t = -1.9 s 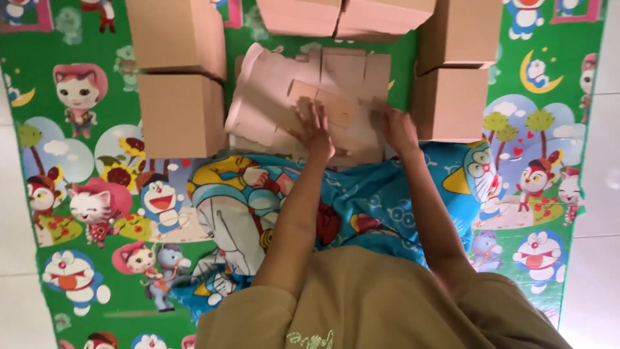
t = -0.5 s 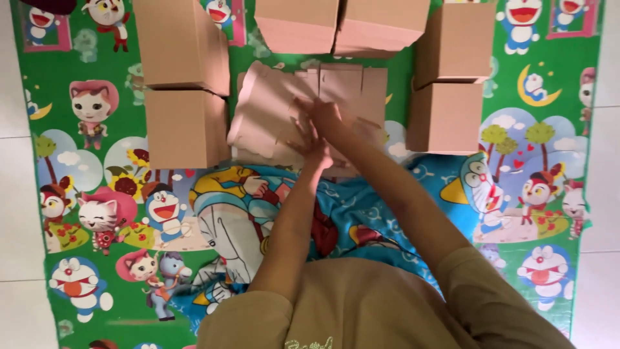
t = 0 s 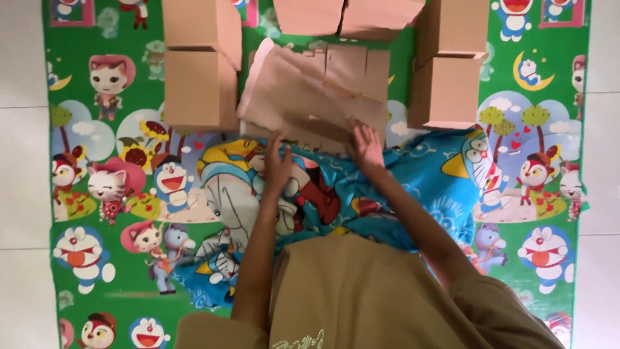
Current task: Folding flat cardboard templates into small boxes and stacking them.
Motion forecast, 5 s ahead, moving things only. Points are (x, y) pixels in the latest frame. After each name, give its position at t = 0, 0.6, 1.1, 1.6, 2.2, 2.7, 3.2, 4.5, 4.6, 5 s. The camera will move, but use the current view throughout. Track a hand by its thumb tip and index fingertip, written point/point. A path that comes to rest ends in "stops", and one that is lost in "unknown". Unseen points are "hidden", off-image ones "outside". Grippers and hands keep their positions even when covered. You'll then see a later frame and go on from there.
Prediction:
brown cardboard box template: (312, 99) (315, 87) (314, 94) (321, 95) (319, 97) (317, 93) (317, 92) (323, 99) (324, 99) (324, 90)
left hand: (288, 146)/(288, 130) (276, 140)/(282, 125) (261, 125)/(263, 117) (265, 126)/(255, 114) (259, 127)/(266, 119) (266, 122)/(269, 116) (254, 126)/(252, 114) (303, 154)/(285, 123) (307, 162)/(293, 127) (295, 140)/(285, 113)
right hand: (345, 142)/(352, 121) (349, 112)/(346, 97) (296, 144)/(284, 127) (299, 113)/(293, 110) (291, 110)/(289, 106) (291, 113)/(287, 115) (290, 111)/(286, 113) (302, 144)/(288, 131) (301, 148)/(288, 131) (297, 137)/(291, 119)

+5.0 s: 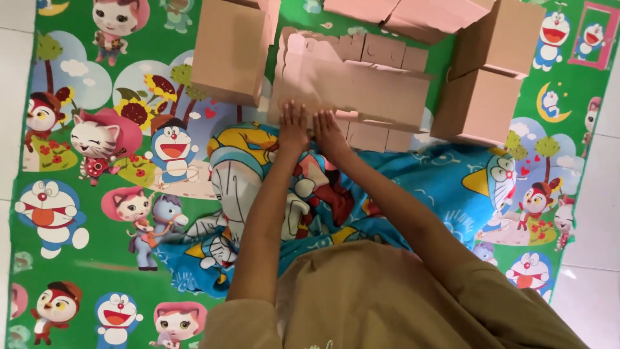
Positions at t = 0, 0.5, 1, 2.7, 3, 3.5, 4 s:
brown cardboard box template: (351, 90) (352, 80) (352, 98) (339, 94) (354, 94) (348, 90) (425, 129)
left hand: (309, 135)/(304, 105) (311, 74)/(302, 51) (305, 81)/(305, 42) (297, 77)/(288, 56) (348, 87)/(348, 63) (413, 127)/(410, 129) (442, 176)/(431, 168)
right hand: (315, 132)/(313, 113) (327, 71)/(323, 45) (335, 90)/(329, 49) (320, 109)/(326, 79) (370, 127)/(379, 141) (410, 142)/(410, 152) (459, 177)/(470, 179)

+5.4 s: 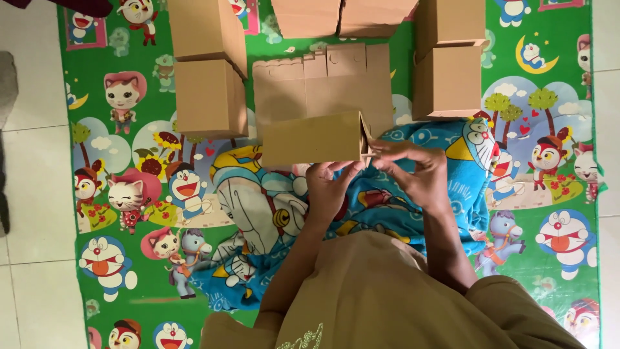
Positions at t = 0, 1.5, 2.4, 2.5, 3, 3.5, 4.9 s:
brown cardboard box template: (318, 139) (337, 90) (310, 94) (312, 96) (319, 102) (323, 100) (328, 101)
left hand: (360, 166)/(352, 147) (342, 158)/(349, 159) (358, 137)/(354, 136) (359, 144)/(355, 145) (353, 151)/(344, 147) (355, 154)/(348, 145) (359, 89)/(341, 92)
right hand: (369, 161)/(373, 155) (426, 114)/(416, 97) (360, 127)/(363, 117) (368, 126)/(368, 120) (357, 144)/(357, 144) (356, 148)/(358, 151) (352, 135)/(361, 133)

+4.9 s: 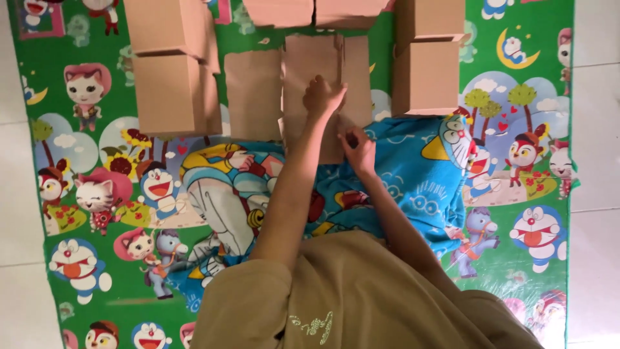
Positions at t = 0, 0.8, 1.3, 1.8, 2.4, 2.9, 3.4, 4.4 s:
brown cardboard box template: (313, 97) (316, 102) (318, 103) (320, 104) (323, 106) (327, 114) (335, 111) (306, 117)
left hand: (344, 84)/(326, 87) (334, 141)/(333, 128) (338, 133)/(335, 132) (342, 136)/(337, 137) (350, 139)/(344, 133) (346, 134)/(345, 139) (313, 120)/(303, 106) (319, 158)/(320, 143)
right hand: (338, 135)/(347, 133) (340, 134)/(342, 137) (337, 136)/(341, 140) (339, 136)/(345, 145) (348, 140)/(351, 141) (346, 139)/(351, 141) (356, 135)/(358, 138) (346, 142)/(349, 143)

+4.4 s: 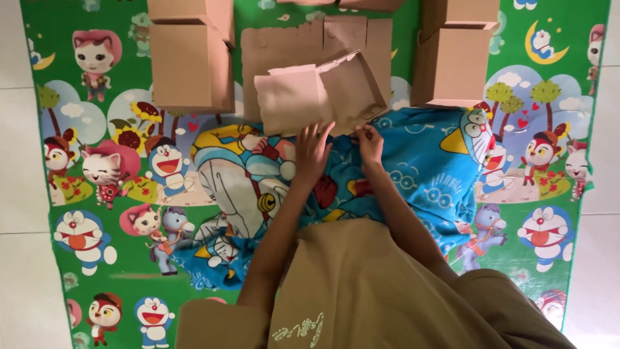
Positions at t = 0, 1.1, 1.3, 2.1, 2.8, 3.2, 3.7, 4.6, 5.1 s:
brown cardboard box template: (320, 97) (320, 92) (324, 90) (325, 90) (329, 79) (333, 83) (329, 83) (346, 73) (351, 78)
left hand: (331, 141)/(333, 125) (333, 116)/(330, 115) (333, 115)/(329, 115) (340, 122)/(339, 119) (357, 95)/(352, 89) (299, 128)/(301, 114) (306, 140)/(306, 133) (333, 127)/(332, 124) (336, 129)/(335, 126)
right hand: (358, 126)/(361, 127) (335, 127)/(341, 124) (333, 129)/(338, 128) (337, 126)/(350, 123) (326, 131)/(330, 119) (327, 131)/(332, 126) (319, 133)/(322, 132) (342, 132)/(344, 128) (342, 128)/(344, 130)

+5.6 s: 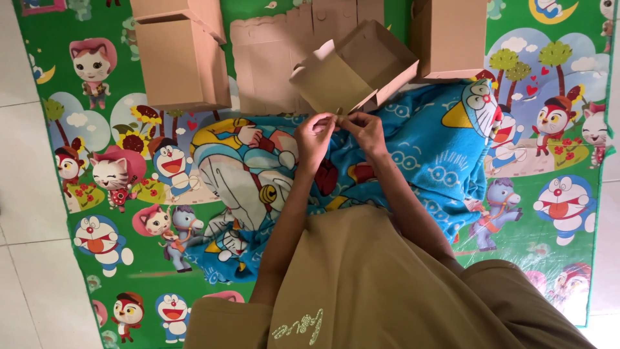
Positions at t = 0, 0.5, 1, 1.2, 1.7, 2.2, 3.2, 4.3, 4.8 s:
brown cardboard box template: (355, 70) (345, 66) (347, 68) (350, 74) (347, 79) (349, 72) (318, 78) (327, 91) (332, 91)
left hand: (335, 120)/(333, 116) (332, 116)/(330, 112) (331, 120)/(331, 116) (333, 126)/(332, 124) (336, 134)/(336, 131) (358, 130)/(351, 131) (278, 97)/(282, 81) (340, 97)/(334, 89) (348, 109)/(338, 94)
right hand: (337, 121)/(339, 123) (333, 120)/(333, 119) (336, 127)/(337, 126) (342, 130)/(345, 128) (340, 138)/(350, 133) (350, 126)/(355, 125) (337, 36)/(340, 25) (340, 90)/(347, 84) (344, 106)/(350, 101)

